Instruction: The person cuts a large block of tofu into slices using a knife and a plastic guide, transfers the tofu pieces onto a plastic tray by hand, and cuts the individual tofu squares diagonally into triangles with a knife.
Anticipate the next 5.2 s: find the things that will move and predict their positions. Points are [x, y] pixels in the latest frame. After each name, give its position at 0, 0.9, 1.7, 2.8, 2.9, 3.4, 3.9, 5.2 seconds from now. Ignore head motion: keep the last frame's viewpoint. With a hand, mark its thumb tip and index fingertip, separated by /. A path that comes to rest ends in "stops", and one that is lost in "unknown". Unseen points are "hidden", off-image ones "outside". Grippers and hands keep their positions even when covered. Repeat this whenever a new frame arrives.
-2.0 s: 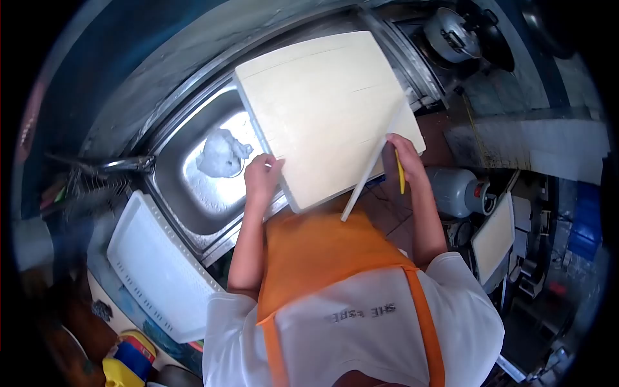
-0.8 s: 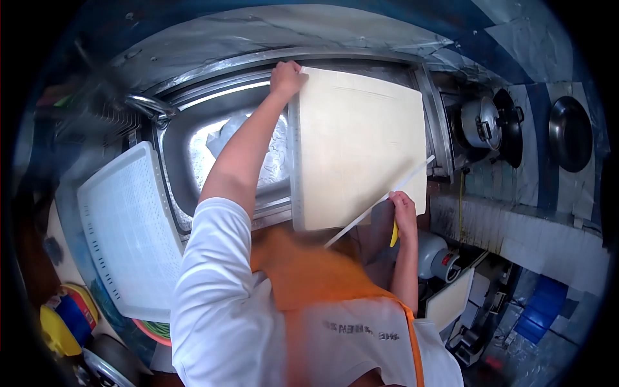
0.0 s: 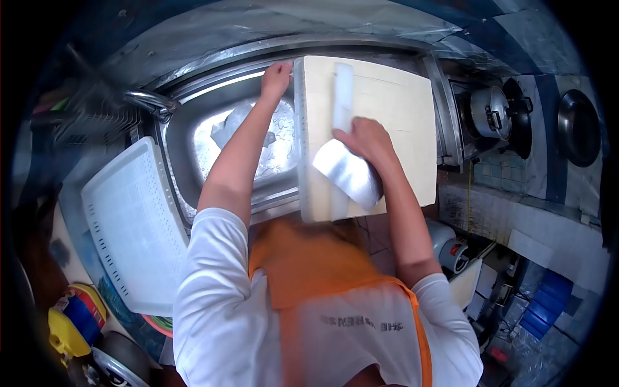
white plastic guide strip: [341, 134] [319, 136] [318, 139] [318, 136] [318, 137] [321, 138] [321, 138] [318, 133]
wide steel knife with yellow handle: [349, 171] [401, 187] [393, 188] [387, 191] [381, 198] [355, 209] [349, 213] [333, 109]
left hand: [291, 63]/[291, 69] [335, 106]/[313, 74] [334, 108]/[315, 78] [328, 114]/[313, 84] [328, 117]/[316, 84] [315, 164]/[320, 102] stops
right hand: [338, 134]/[354, 134] [417, 165]/[394, 167] [413, 183]/[403, 179] [399, 192]/[404, 182] [390, 199]/[396, 190] [362, 215]/[369, 204] [354, 222]/[361, 211] [337, 106]/[344, 100]

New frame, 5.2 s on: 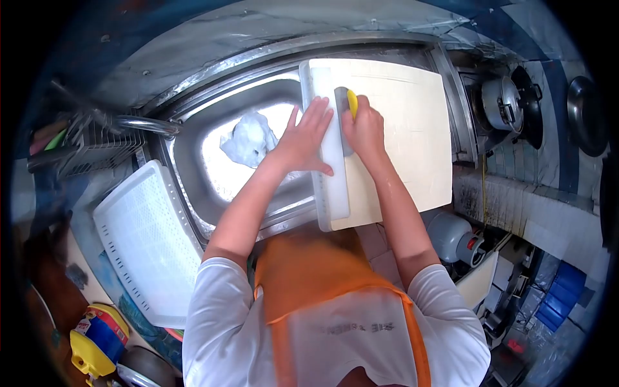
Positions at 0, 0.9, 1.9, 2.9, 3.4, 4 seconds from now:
white plastic guide strip: [331, 142] [330, 137] [347, 135] [350, 136] [352, 149] [353, 149]
wide steel knife with yellow handle: [345, 116] [340, 81] [353, 225] [362, 222] [395, 234] [380, 238]
left hand: [328, 173]/[331, 109] [325, 89]/[332, 54] [333, 70]/[333, 61] [330, 78]/[336, 69] [348, 154]/[357, 103] [346, 161]/[354, 104]
right hand: [349, 113]/[355, 106] [340, 71]/[347, 64] [343, 195]/[363, 202] [347, 195]/[369, 201] [403, 226]/[406, 223] [386, 240]/[391, 240]

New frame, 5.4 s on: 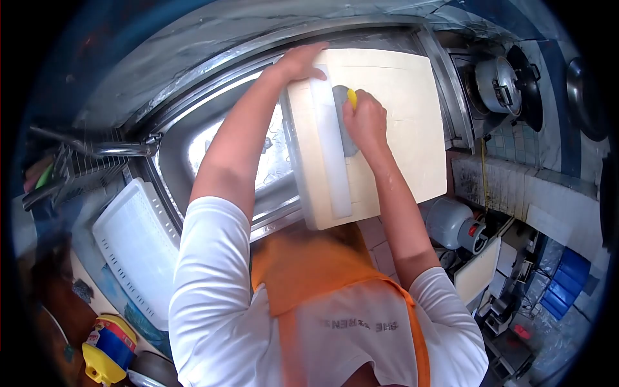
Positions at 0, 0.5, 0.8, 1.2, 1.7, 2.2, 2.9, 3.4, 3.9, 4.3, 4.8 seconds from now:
white plastic guide strip: [331, 141] [331, 141] [331, 141] [339, 132] [350, 129] [350, 130] [351, 133] [353, 144] [353, 142] stops
wide steel knife with yellow handle: [345, 116] [369, 80] [381, 192] [350, 226] [358, 220] [364, 220] [366, 225] [400, 236] [384, 235] [379, 217] [366, 127]
left hand: [320, 76]/[327, 44] [320, 77]/[326, 46] [319, 65]/[322, 47] [318, 63]/[322, 60] [325, 63]/[334, 60] [321, 64]/[332, 61] [322, 68]/[331, 61] [350, 149]/[365, 102] unknown
right hand: [348, 102]/[354, 104] [384, 64]/[393, 61] [390, 148]/[383, 167] [340, 197]/[360, 195] [348, 190]/[369, 192] [351, 193]/[373, 194] [355, 197]/[373, 195] [409, 226]/[412, 222] [389, 235]/[394, 236] [381, 220]/[386, 222] [368, 111]/[374, 115]

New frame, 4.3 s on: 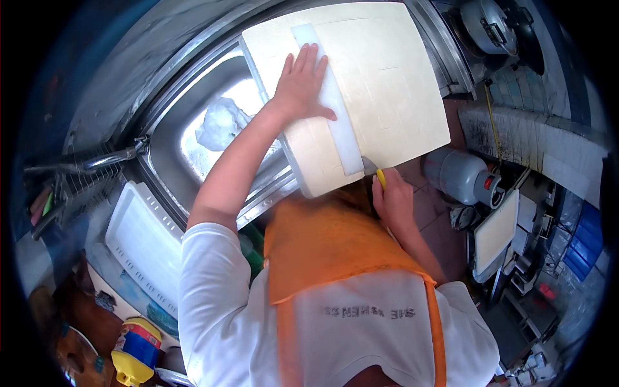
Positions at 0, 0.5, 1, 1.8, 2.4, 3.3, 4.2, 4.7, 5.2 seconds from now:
white plastic guide strip: [333, 99] [330, 96] [330, 96] [328, 89] [350, 80] [352, 93] stops
wide steel knife with yellow handle: [373, 174] [342, 80] [332, 54] [368, 180] [377, 175] [413, 172] [403, 183] [397, 183] [380, 127]
left hand: [330, 115]/[323, 56] [330, 108]/[318, 54] [307, 36]/[308, 8] [298, 27]/[297, 20] [312, 18]/[319, 15] [340, 54]/[332, 22] [336, 100]/[352, 47] unknown
right hand: [376, 178]/[383, 178] [340, 64]/[348, 67] [331, 39]/[338, 41] [349, 149]/[370, 151] [363, 145]/[382, 141] [418, 161]/[425, 152] [409, 177]/[415, 172] [403, 183]/[409, 181] [383, 122]/[386, 118]

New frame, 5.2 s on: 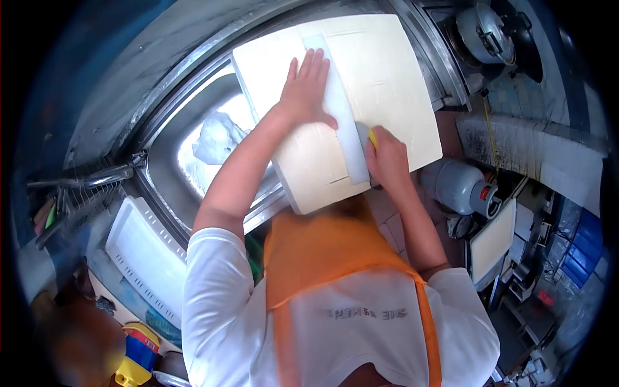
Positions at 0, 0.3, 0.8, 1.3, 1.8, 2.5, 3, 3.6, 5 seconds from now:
white plastic guide strip: [341, 108] [341, 106] [337, 106] [338, 107] [354, 94] [356, 94] [361, 106] stops
wide steel knife with yellow handle: [368, 146] [348, 82] [334, 45] [394, 151] [377, 193] [379, 191] [424, 200] [409, 199] [392, 164]
left hand: [331, 123]/[325, 59] [330, 105]/[326, 60] [318, 49]/[319, 19] [315, 43]/[311, 24] [316, 32]/[319, 28] [310, 40]/[323, 32] [339, 73]/[342, 44] [349, 117]/[365, 75] [355, 117]/[351, 60]
right hand: [370, 141]/[374, 137] [348, 69]/[351, 66] [331, 27]/[335, 25] [402, 108]/[395, 127] [363, 164]/[383, 167] [364, 160]/[385, 162] [421, 186]/[428, 183] [414, 184]/[421, 186] [395, 160]/[401, 162]

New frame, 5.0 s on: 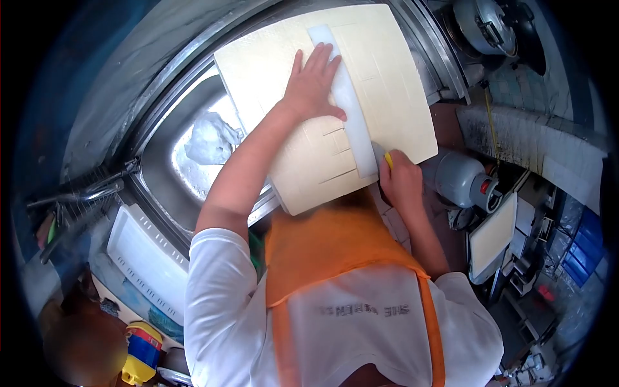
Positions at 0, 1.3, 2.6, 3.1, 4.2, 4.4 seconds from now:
white plastic guide strip: [348, 100] [346, 98] [365, 85] [365, 86] [369, 98] [369, 98]
wide steel knife with yellow handle: [382, 164] [403, 91] [391, 183] [388, 182] [415, 189] [416, 189]
left hand: [343, 116]/[337, 56] [321, 33]/[319, 2] [323, 24]/[335, 21] [324, 26]/[337, 22] [356, 106]/[374, 76] [355, 105]/[374, 75]
right hand: [385, 160]/[391, 162] [428, 44]/[416, 68] [376, 151]/[395, 151] [373, 152]/[395, 149] [420, 181]/[428, 182] [420, 181]/[428, 183]

